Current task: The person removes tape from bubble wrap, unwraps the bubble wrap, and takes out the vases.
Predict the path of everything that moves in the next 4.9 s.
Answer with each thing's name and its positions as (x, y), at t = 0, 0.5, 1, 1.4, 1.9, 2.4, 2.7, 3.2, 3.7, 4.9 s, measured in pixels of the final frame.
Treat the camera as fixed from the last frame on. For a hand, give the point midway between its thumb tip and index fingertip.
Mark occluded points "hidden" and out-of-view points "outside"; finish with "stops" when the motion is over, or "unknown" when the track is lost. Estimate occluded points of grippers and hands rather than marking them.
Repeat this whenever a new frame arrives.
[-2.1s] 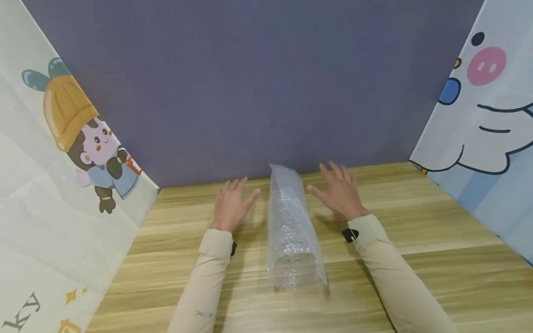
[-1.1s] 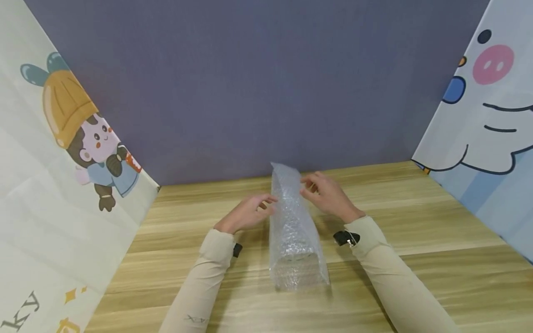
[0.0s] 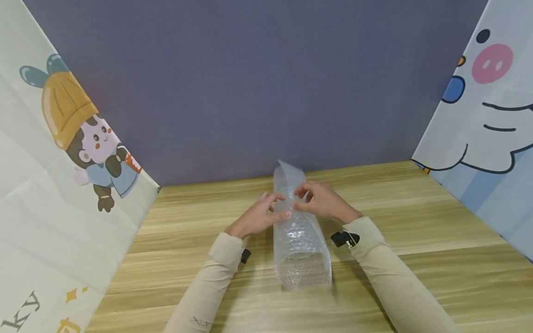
right hand: (296, 202) (300, 203) (299, 203) (298, 202) (297, 201) (297, 200) (296, 199) (298, 199) (300, 199) (313, 191)

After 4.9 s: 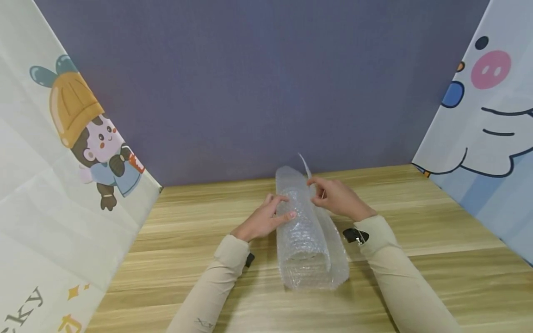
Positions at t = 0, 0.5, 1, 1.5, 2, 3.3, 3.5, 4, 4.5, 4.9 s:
clear bubble wrap sheet: (306, 230) (313, 230) (314, 230) (314, 228) (315, 228) (317, 230) (317, 230) (318, 230) (321, 224) (321, 223)
right hand: (312, 193) (326, 202) (333, 201) (334, 197) (336, 196) (331, 194) (326, 202) (322, 213) stops

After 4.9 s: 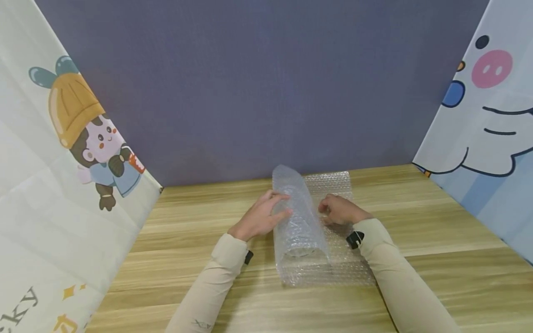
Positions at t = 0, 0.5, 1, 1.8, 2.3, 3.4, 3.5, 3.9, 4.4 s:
clear bubble wrap sheet: (319, 229) (319, 229) (315, 237) stops
left hand: (294, 205) (301, 212) (311, 242) (305, 237) (299, 232) (286, 212) (285, 210) (281, 202) (277, 192)

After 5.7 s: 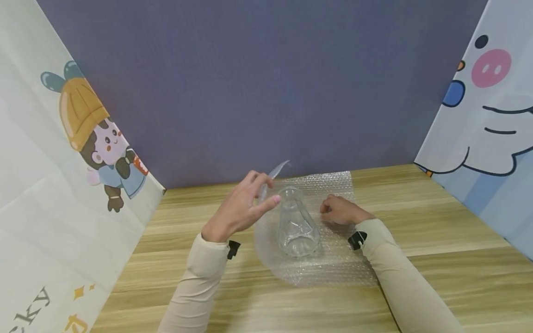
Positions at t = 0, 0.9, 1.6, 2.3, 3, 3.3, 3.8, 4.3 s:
clear bubble wrap sheet: (311, 229) (308, 229) (306, 229) (303, 230) (302, 229) (300, 229) stops
left hand: (278, 194) (267, 192) (259, 201) (252, 211) (246, 216) (244, 220) (243, 222) (231, 223)

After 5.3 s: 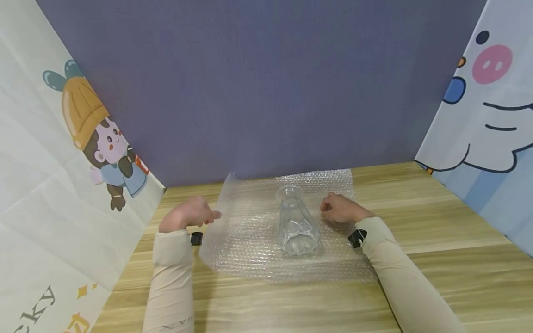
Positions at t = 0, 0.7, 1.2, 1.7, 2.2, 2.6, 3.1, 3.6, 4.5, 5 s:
left hand: (217, 222) (238, 211) (267, 219) (272, 227) stops
right hand: (324, 215) (324, 215) (324, 215) (324, 216) (324, 216) (318, 203) (303, 204) (300, 212) (298, 212) (296, 214)

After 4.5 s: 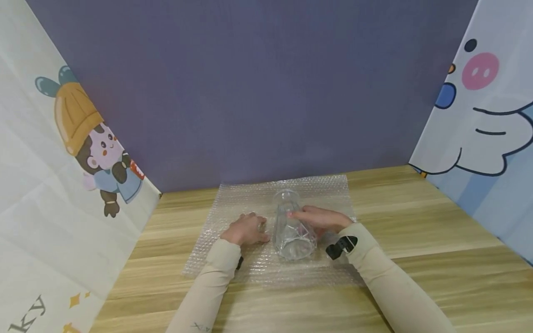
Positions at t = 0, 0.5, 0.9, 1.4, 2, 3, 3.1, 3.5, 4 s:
clear glass vase: (293, 227) (293, 226) (293, 226) (293, 225) (294, 214) (294, 202) (295, 200) stops
right hand: (294, 216) (293, 218) (293, 218) (295, 217) (297, 203) (301, 194) (301, 193) stops

